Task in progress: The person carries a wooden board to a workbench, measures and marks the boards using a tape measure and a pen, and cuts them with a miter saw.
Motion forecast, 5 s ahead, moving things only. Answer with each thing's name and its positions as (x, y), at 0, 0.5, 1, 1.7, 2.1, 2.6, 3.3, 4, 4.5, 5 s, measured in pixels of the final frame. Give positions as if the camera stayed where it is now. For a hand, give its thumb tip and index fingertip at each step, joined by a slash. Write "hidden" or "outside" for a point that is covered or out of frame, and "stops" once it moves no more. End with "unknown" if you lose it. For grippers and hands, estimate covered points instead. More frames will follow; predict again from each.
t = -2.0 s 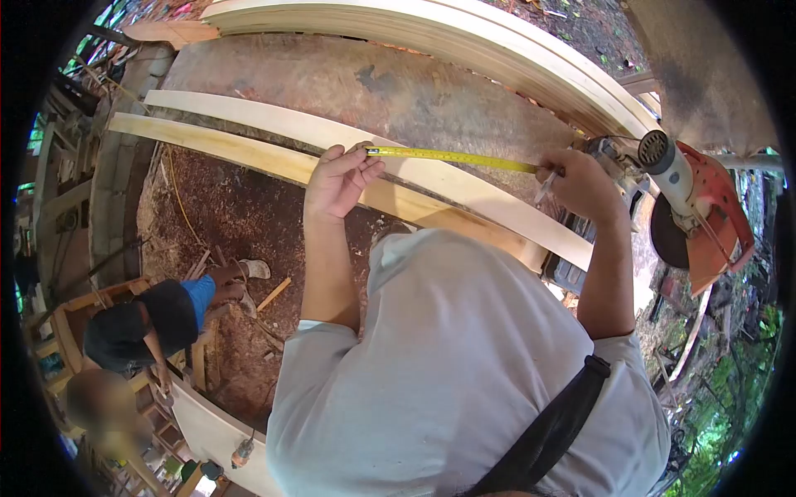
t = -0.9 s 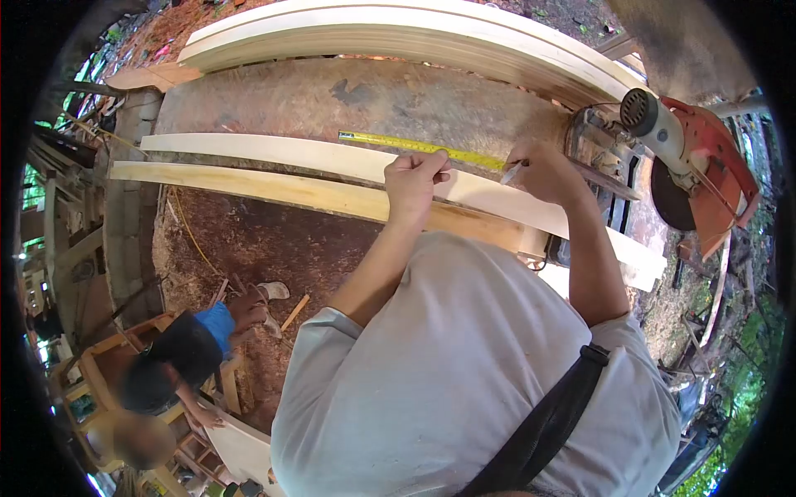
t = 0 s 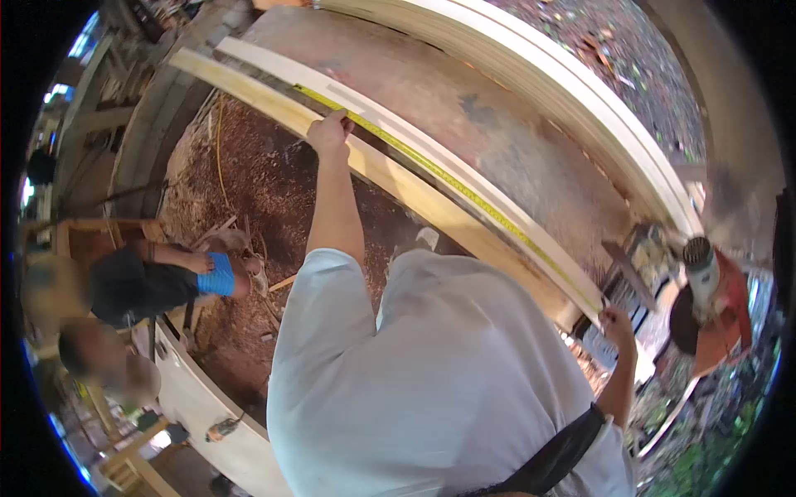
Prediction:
yellow and black tape measure: (606, 317) (532, 257) (401, 137) (447, 163) (565, 286) (620, 359) (635, 370) (638, 374) (616, 347) (617, 348)
white pen: hidden hidden hidden hidden hidden (620, 354) (634, 366) (636, 365) (619, 417) (611, 346)
left hand: (343, 109)/(337, 115) (331, 96)/(331, 103) (348, 251)/(346, 255) (332, 246)/(331, 248) (325, 178)/(318, 184) (552, 234)/(550, 217) (581, 288)/(564, 272) (589, 368)/(583, 351) (587, 365)/(582, 352) (583, 359)/(599, 346)
right hand: (599, 315)/(600, 315) (531, 250)/(531, 252) (385, 128)/(388, 131) (428, 156)/(437, 161) (548, 279)/(553, 273) (615, 356)/(620, 354) (629, 368)/(635, 367) (632, 365)/(640, 364) (628, 401)/(628, 389) (619, 329)/(619, 319)

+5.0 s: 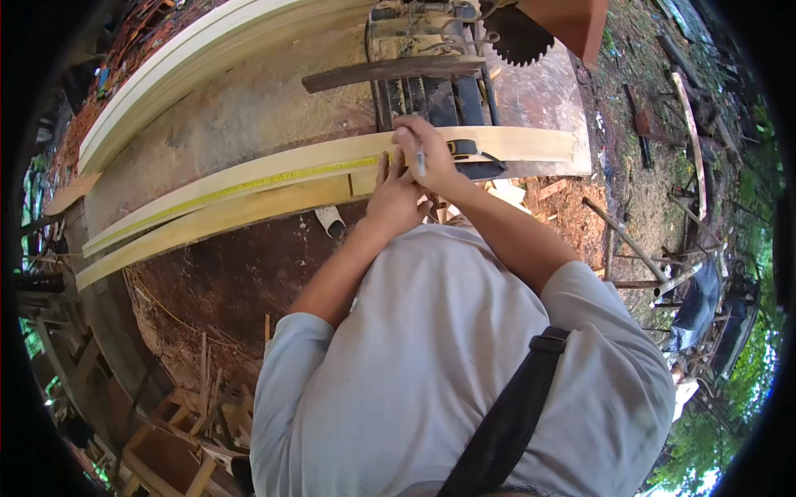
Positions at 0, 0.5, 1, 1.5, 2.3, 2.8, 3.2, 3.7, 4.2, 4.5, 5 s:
yellow and black tape measure: (463, 149) (524, 146) (516, 143) (515, 145) (515, 145) (516, 146) (492, 148) (492, 164) (358, 189) (317, 175) (304, 157)
white pen: (420, 159) (494, 152) (482, 132) (482, 130) (482, 130) (482, 127) (485, 154) (489, 162) (399, 167) (341, 175) (342, 169)
left hand: (425, 202)/(431, 169) (430, 201)/(416, 196) (436, 199)/(424, 193) (442, 188)/(427, 190) (442, 188)/(426, 191) (441, 191)/(425, 191) (441, 192)/(426, 191) (230, 190)/(226, 192) (138, 222)/(141, 214) (167, 196)/(174, 189) (293, 133)/(313, 135)
right hand: (396, 134)/(390, 126) (471, 122)/(471, 109) (456, 133)/(453, 136) (454, 138)/(454, 140) (454, 136)/(454, 138) (454, 137)/(453, 137) (480, 145)/(484, 141) (482, 161)/(487, 159) (374, 180)/(386, 171) (321, 190)/(332, 171) (324, 148)/(329, 125)

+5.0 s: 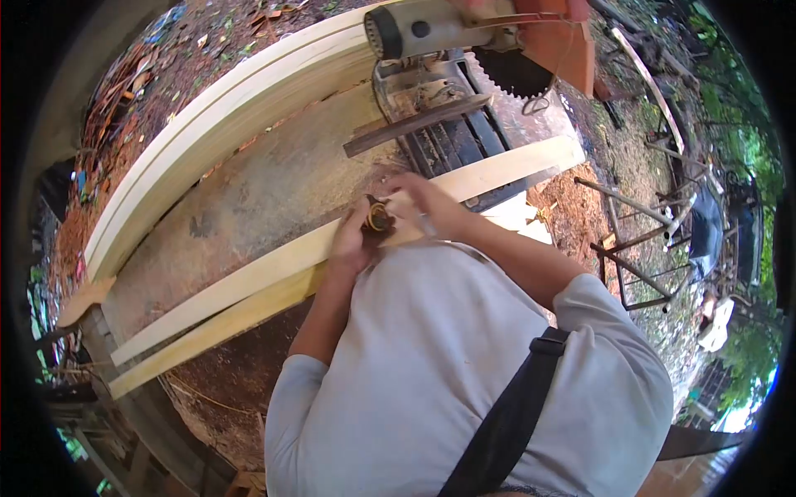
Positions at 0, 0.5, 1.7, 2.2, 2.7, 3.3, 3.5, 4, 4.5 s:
yellow and black tape measure: (377, 219) (271, 189) stops
long pale wooden board: (286, 262) (286, 262) (285, 207) (272, 217) stops
red miter saw: (510, 40) (510, 40) (510, 40) (510, 40) (510, 40) (513, 90) (516, 95) (515, 89) (511, 96)
left hand: (358, 199)/(374, 197) (279, 183)/(262, 184) (282, 202)/(263, 218) (368, 182)/(345, 168) (382, 179)/(358, 180) (377, 185)/(354, 179) (376, 184)/(353, 181) (381, 182)/(355, 177) (382, 181)/(356, 177)
right hand: (402, 207)/(398, 186) (548, 167)/(542, 171) (534, 110)/(530, 114) (620, 52)/(614, 50) outside/(503, 7) (527, 62)/(515, 78) (529, 57)/(521, 76) (529, 49)/(524, 68) (533, 68)/(530, 90)

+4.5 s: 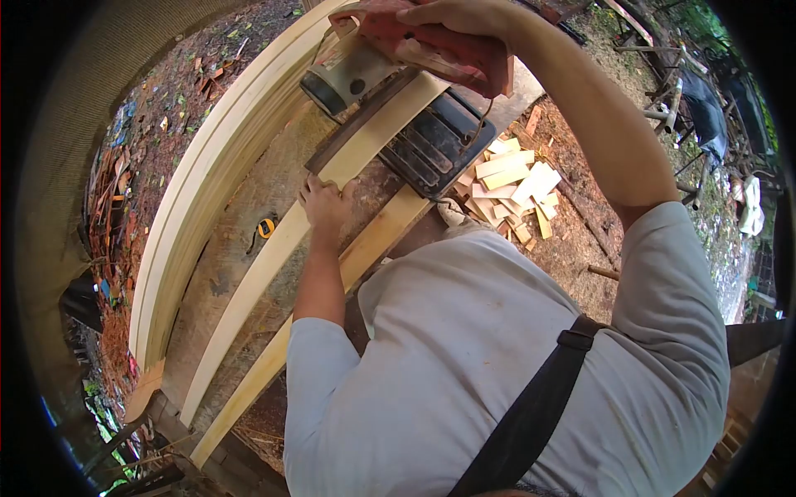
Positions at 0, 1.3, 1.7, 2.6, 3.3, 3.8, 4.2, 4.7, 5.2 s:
red miter saw: (425, 52) (425, 55) (424, 53) (425, 54) (428, 54) (426, 55) (421, 57) (405, 24) (395, 8)
right hand: (405, 17)/(419, 38) (411, 27)/(424, 44) (408, 21)/(427, 37) (411, 22)/(426, 39) (412, 26)/(430, 39) (411, 31)/(428, 40) (422, 43)/(435, 60) outside (610, 15)/(600, 15)

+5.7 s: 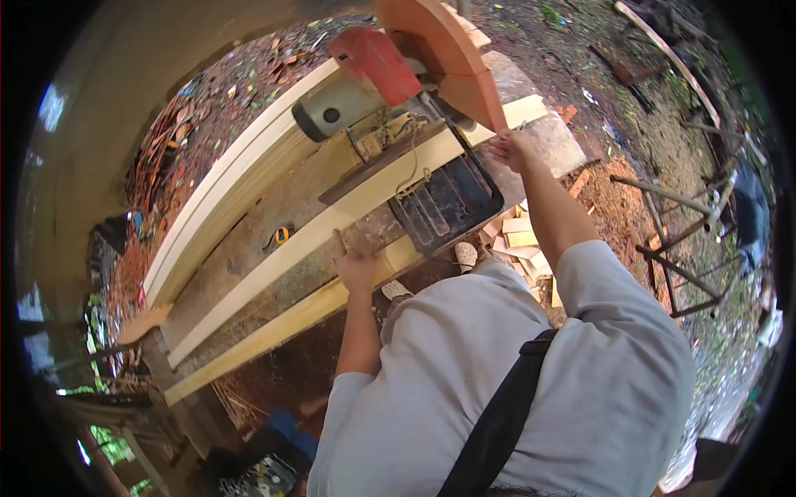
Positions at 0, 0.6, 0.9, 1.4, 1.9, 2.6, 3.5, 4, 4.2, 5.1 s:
white pen: hidden hidden hidden hidden hidden (274, 282) (210, 203) (219, 173) (221, 172) (271, 324)
long pale wooden board: (284, 258) (284, 258) (284, 258) (284, 258) (284, 258) (277, 282) (212, 221) (222, 183) (223, 184) (202, 195)
short pale wood offcut: (512, 117) (585, 169) (506, 255) hidden hidden hidden hidden hidden hidden hidden
left hand: (365, 245)/(357, 240) (370, 282)/(356, 269) (350, 306)/(349, 306) (334, 375)/(334, 375) (317, 395)/(318, 399) (206, 333)/(205, 325) (161, 301)/(153, 287) (182, 226)/(177, 218) (184, 230)/(180, 226) (226, 335)/(219, 322)
right hand: (501, 129)/(495, 136) (580, 181)/(572, 185) (525, 272)/(529, 281) (327, 310)/(337, 313) (243, 288)/(237, 275) (274, 279)/(267, 263) (211, 211)/(201, 191) (216, 185)/(214, 155) (219, 185)/(217, 158) (271, 329)/(265, 312)

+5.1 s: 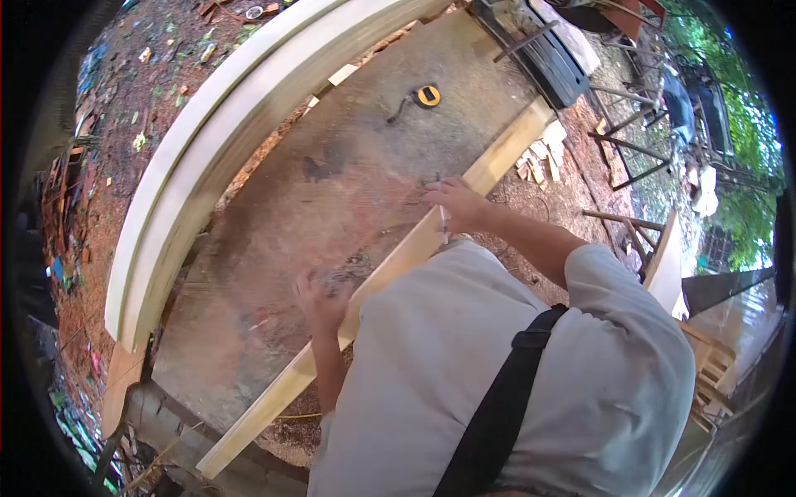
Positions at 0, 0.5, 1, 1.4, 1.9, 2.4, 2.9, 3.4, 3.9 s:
white pen: (443, 216) (452, 201) (447, 189) (490, 199) (491, 183) (491, 165) (492, 146) (500, 142) hidden
long yellowish wooden board: (379, 282) (396, 273) (391, 249) (436, 240) (413, 270) (366, 327) (409, 225) (417, 185) (401, 204)
left hand: (343, 285)/(319, 271) (352, 333)/(339, 316) (347, 304)/(328, 305) (377, 296)/(361, 292) (379, 287)/(369, 282) (344, 350)/(344, 347) (305, 319)/(315, 322) (321, 269)/(318, 261) (340, 253)/(342, 242)
right hand: (440, 225)/(424, 204) (459, 213)/(442, 194) (444, 193)/(443, 182) (488, 193)/(475, 180) (503, 190)/(486, 164) (499, 200)/(490, 170) (495, 163)/(479, 138) (500, 144)/(493, 119) (501, 158)/(484, 132)

